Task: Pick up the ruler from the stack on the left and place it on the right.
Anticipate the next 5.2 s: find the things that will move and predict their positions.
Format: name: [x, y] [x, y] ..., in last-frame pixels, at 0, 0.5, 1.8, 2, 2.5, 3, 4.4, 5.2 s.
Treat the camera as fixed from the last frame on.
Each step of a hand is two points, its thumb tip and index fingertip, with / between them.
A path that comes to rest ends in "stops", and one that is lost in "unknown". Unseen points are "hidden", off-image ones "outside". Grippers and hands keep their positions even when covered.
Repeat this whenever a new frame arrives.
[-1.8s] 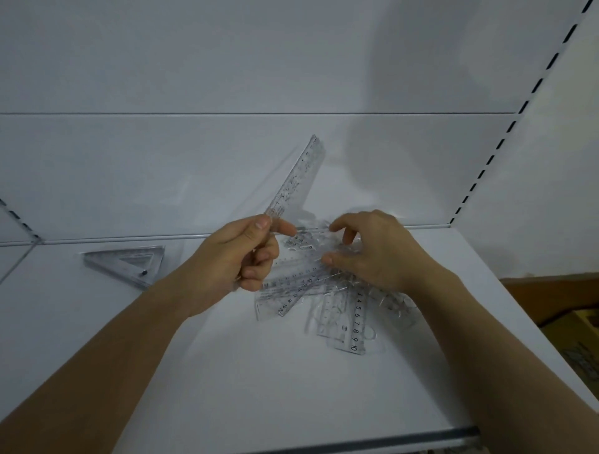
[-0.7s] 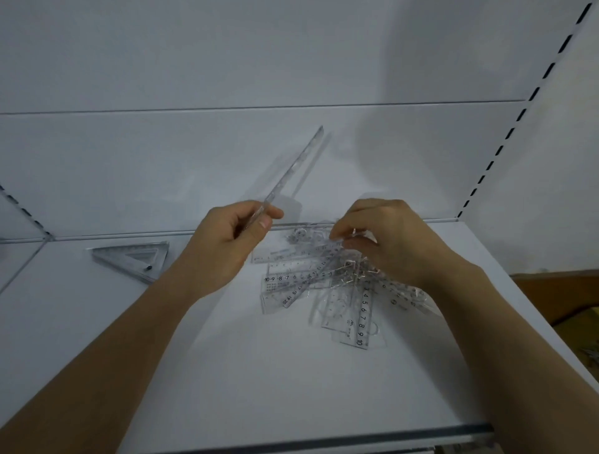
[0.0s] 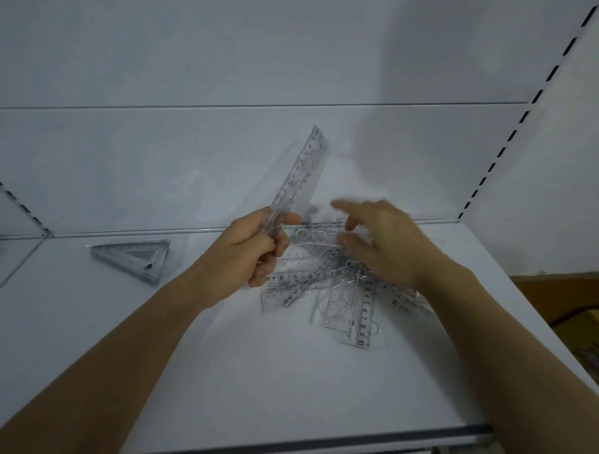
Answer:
bundle of clear rulers: [285, 199] [276, 188] [269, 205] [273, 210] [288, 218] [269, 216] [282, 214] [300, 217]
clear stencil ruler: hidden hidden hidden hidden [367, 236] [350, 221] [370, 209] [370, 214]
left hand: [270, 244]/[300, 226] [270, 208]/[286, 227] [262, 206]/[298, 220] [273, 216]/[306, 223] [298, 236]/[319, 235] [285, 226]/[303, 227] [291, 236]/[306, 237] [310, 236]/[314, 240]
right hand: [338, 231]/[333, 204] [401, 162]/[406, 155] [332, 250]/[318, 237] [365, 206]/[358, 205] [324, 182]/[336, 172] [315, 178]/[326, 179] [341, 183]/[343, 170] [337, 182]/[359, 171]

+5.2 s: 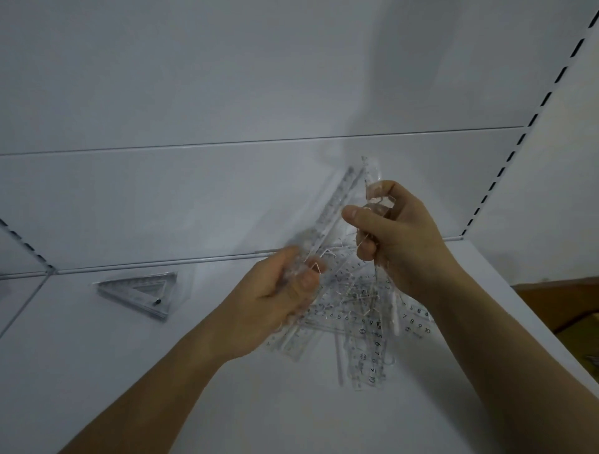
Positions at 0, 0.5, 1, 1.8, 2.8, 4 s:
bundle of clear rulers: [311, 251] [287, 244] [292, 253] [264, 230] [296, 242] [290, 253]
clear stencil ruler: [379, 243] [368, 247] [341, 233] hidden hidden hidden
clear plastic ruler: hidden hidden hidden hidden [353, 295] [325, 235]
left hand: [323, 271]/[325, 271] [301, 258]/[323, 259] [295, 259]/[324, 274] [261, 231]/[297, 247] [299, 274]/[311, 262] [293, 253]/[326, 262]
right hand: [345, 213]/[366, 200] [362, 207]/[347, 192] [345, 216]/[354, 214] [337, 276]/[322, 254] [301, 261]/[321, 272] [311, 253]/[320, 234]

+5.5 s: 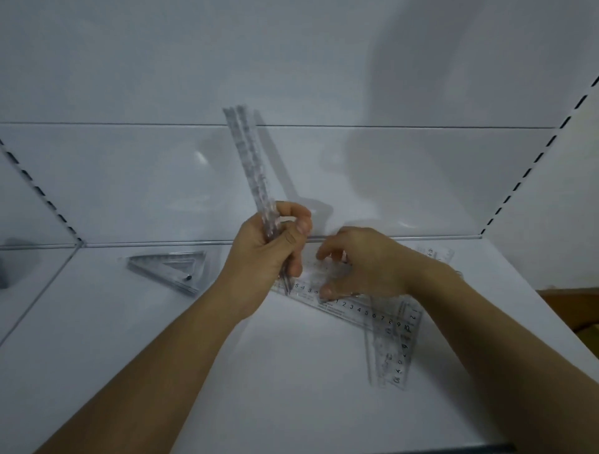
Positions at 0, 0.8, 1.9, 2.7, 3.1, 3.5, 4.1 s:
bundle of clear rulers: [263, 198] [292, 216] [300, 215] [310, 227] [316, 226] [305, 219] [301, 222]
frosted clear ruler: [342, 276] [365, 240] hidden hidden hidden hidden hidden
clear stencil ruler: hidden hidden [374, 264] [365, 225] [344, 218] hidden hidden
left hand: [313, 218]/[309, 221] [310, 223]/[325, 236] [316, 243]/[329, 228] [327, 241]/[340, 236] [328, 245]/[341, 237] [320, 243]/[335, 231] [317, 231]/[331, 230]
right hand: [322, 291]/[322, 263] [361, 195]/[359, 177] [335, 246]/[343, 246] [364, 191]/[363, 181] [353, 189]/[354, 194] [334, 277]/[341, 250] [345, 238]/[341, 231]

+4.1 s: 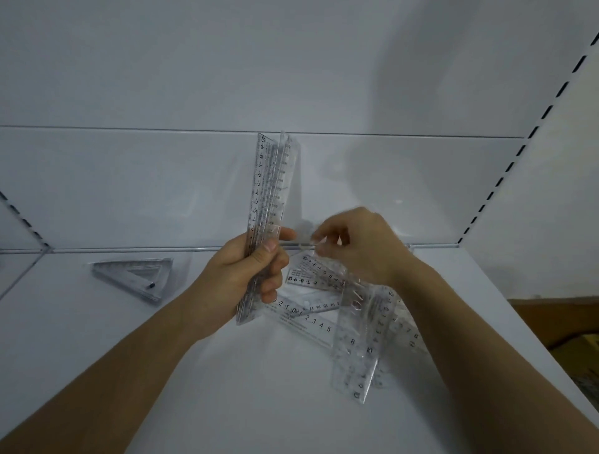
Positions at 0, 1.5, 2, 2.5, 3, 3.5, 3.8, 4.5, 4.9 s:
bundle of clear rulers: [265, 229] [272, 244] [271, 263] [271, 250] [286, 265] [218, 209] [214, 205] [214, 206] [166, 224]
clear stencil ruler: [342, 247] [418, 253] [336, 256] [313, 254] hidden hidden hidden hidden hidden
wide clear ruler with bold numbers: [295, 316] [295, 316] [295, 316] [295, 316] [295, 316] [295, 316] [280, 357] [322, 323] outside
left hand: [280, 239]/[297, 238] [301, 274]/[310, 252] [293, 241]/[311, 260] [301, 265]/[312, 255] [311, 265]/[321, 278] [235, 211]/[257, 210] [231, 206]/[253, 208] [232, 205]/[252, 202] [193, 229]/[222, 230]
right hand: [315, 246]/[312, 239] [385, 176]/[356, 185] [341, 198]/[354, 182] [344, 188]/[351, 169] [297, 208]/[331, 176] [241, 329]/[271, 290] [266, 325]/[284, 308] [278, 303]/[282, 300] outside/[211, 379]

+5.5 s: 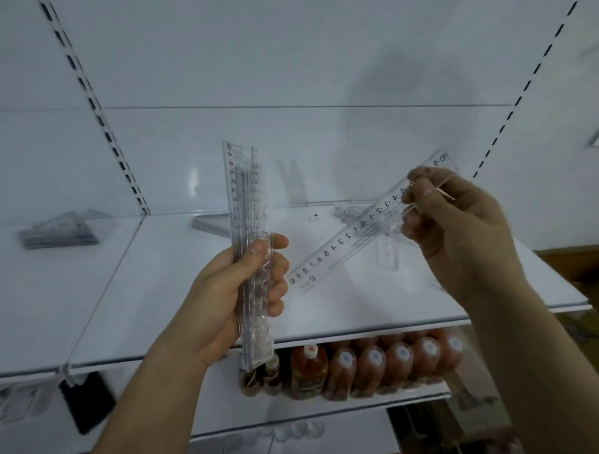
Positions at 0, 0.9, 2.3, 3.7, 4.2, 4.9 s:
bundle of clear rulers: [250, 257] [346, 233] [370, 220] [347, 207] [367, 214] [353, 216]
clear stencil ruler: [387, 242] [387, 242] [414, 195] hidden hidden hidden
wide clear ruler with bold numbers: hidden hidden [419, 227] [402, 199] [397, 191] [402, 185]
left hand: [267, 245]/[289, 246] [358, 209]/[367, 212] [385, 209]/[389, 206] [360, 191]/[367, 188] [383, 201]/[386, 198] [384, 212]/[373, 202]
right hand: [418, 186]/[410, 182] [370, 226]/[372, 210] [395, 180]/[408, 178] [388, 202]/[389, 188] [388, 183]/[389, 178] [394, 175]/[396, 173]

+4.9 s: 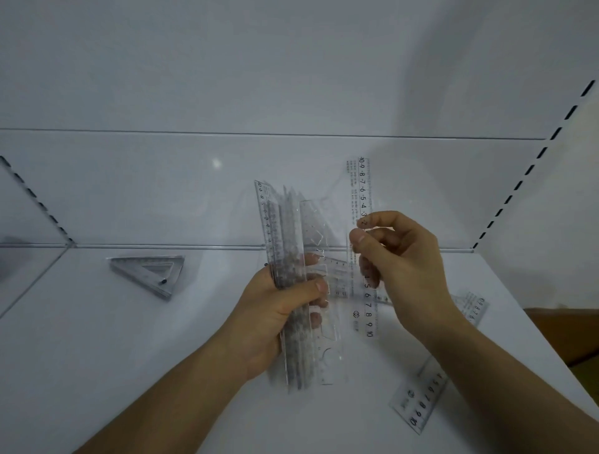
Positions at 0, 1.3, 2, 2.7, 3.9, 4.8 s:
bundle of clear rulers: [290, 286] [288, 279] [276, 265] [302, 297] [295, 294] [282, 280]
thin clear ruler: hidden [371, 279] [390, 230] [328, 288] hidden hidden
left hand: [330, 288]/[325, 265] [311, 268]/[317, 253] [301, 259]/[304, 242] [322, 277]/[340, 266] [316, 273]/[331, 263] [305, 262]/[315, 248]
right hand: [353, 233]/[359, 229] [361, 246]/[355, 235] [385, 213]/[390, 205] [322, 247]/[336, 239] [378, 213]/[367, 207] [339, 240]/[339, 230]

